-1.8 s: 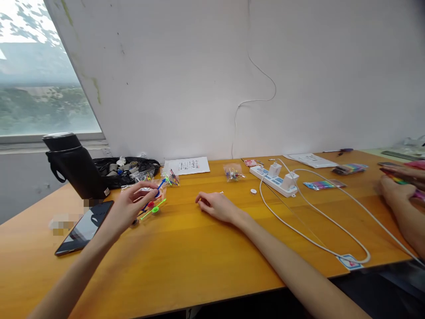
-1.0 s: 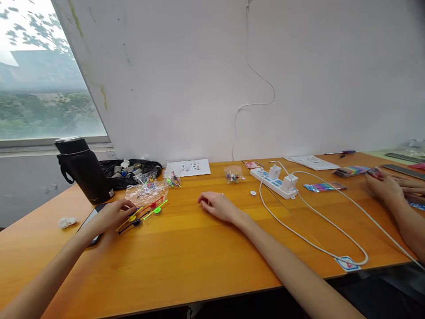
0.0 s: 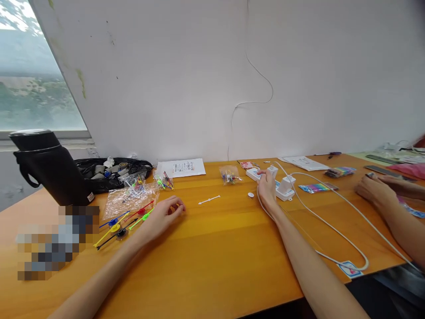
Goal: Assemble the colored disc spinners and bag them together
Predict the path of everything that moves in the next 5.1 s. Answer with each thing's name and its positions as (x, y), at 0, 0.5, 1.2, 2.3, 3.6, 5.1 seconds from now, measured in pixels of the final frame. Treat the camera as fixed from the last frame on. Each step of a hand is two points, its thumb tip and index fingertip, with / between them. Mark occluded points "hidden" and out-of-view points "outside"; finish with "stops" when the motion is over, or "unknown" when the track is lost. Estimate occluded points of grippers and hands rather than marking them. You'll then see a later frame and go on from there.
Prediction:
white spinner disc: (250, 194) (250, 194) hidden (190, 207) (185, 201) (187, 200)
white spinner stick: (209, 199) (209, 199) (209, 199) (205, 201) (207, 198) (193, 204)
left hand: (184, 207)/(184, 213) (182, 206)/(184, 211) (183, 206)/(184, 210) (189, 208)/(191, 204) (187, 201)/(187, 200) (189, 206)/(189, 193)
right hand: (263, 172)/(258, 174) (260, 184)/(254, 185) (244, 193)/(248, 193) (205, 196)/(207, 200) (217, 196)/(217, 198) (194, 206)/(194, 205)

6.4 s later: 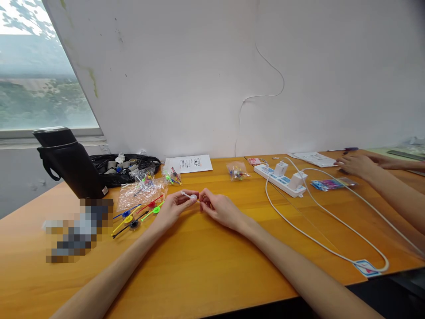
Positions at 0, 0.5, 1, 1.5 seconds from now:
white spinner disc: (193, 198) (195, 198) (191, 194) (180, 193)
white spinner stick: (189, 196) (192, 199) (192, 195) (180, 194)
left hand: (197, 199)/(199, 196) (198, 202)/(200, 192) (194, 194)/(198, 188) (185, 195)/(185, 188)
right hand: (203, 205)/(200, 202) (204, 200)/(202, 199) (202, 207)/(199, 206) (212, 195)/(209, 194)

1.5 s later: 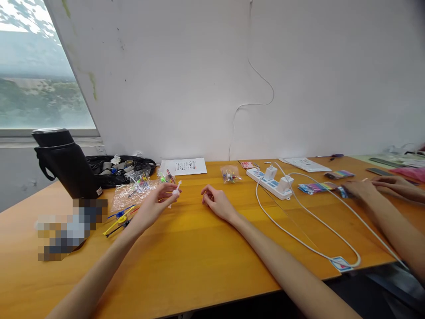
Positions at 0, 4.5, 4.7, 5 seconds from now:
white spinner disc: (175, 193) (139, 223) stops
white spinner stick: (175, 194) (132, 226) stops
right hand: (206, 196)/(203, 195) (335, 178)/(346, 193) (335, 168)/(331, 189) (332, 185)/(344, 199)

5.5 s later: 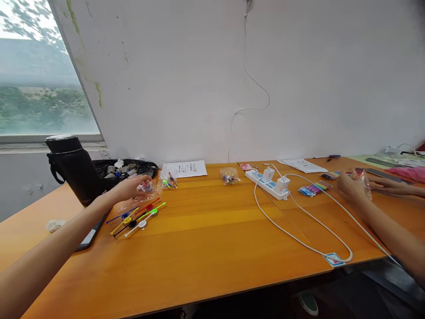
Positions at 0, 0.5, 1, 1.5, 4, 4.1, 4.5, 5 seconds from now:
green disc spinner: (153, 212) (153, 212) (153, 212) (153, 212) (153, 212) (159, 204) (182, 170) (184, 147)
clear plastic bag: (141, 195) (155, 177) (189, 187) (191, 196) (176, 178) (177, 178) (182, 187) (184, 188)
left hand: (149, 192)/(152, 182) (165, 172)/(166, 161) (195, 202)/(194, 178) (188, 209)/(188, 190) (183, 192)/(176, 176) (184, 192)/(177, 176) (187, 198)/(181, 177) (188, 199)/(182, 183)
right hand: (268, 270)/(273, 277) (200, 215)/(191, 222) (197, 193)/(196, 196) (204, 189)/(196, 191) unknown

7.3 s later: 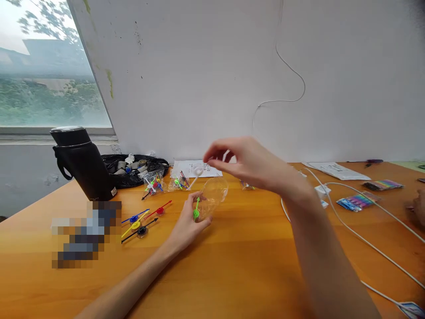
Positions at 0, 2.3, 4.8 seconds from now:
red disc spinner: (159, 211) (159, 211) (168, 188)
black disc spinner: (141, 230) (195, 182) (202, 201)
right hand: (213, 163)/(207, 167) (203, 171)/(194, 173) (179, 182)/(176, 184)

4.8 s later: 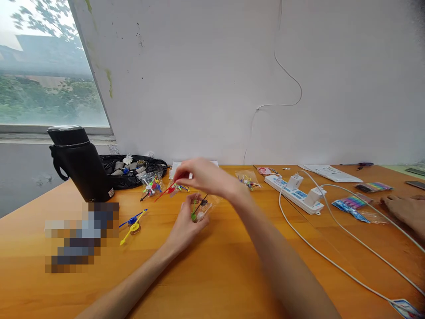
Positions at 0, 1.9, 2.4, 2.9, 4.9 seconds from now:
blue disc spinner: (132, 221) (132, 221) (132, 221) (132, 221) (155, 188)
red disc spinner: (171, 190) hidden hidden (190, 203) hidden
yellow disc spinner: (134, 228) (134, 228) (137, 229) (208, 168) (195, 206)
clear plastic bag: (203, 206) hidden hidden (203, 196) (198, 207)
right hand: (180, 183)/(176, 186) (150, 222)/(138, 225) (149, 219)/(144, 224) (215, 164)/(211, 167) (170, 177)/(161, 178)

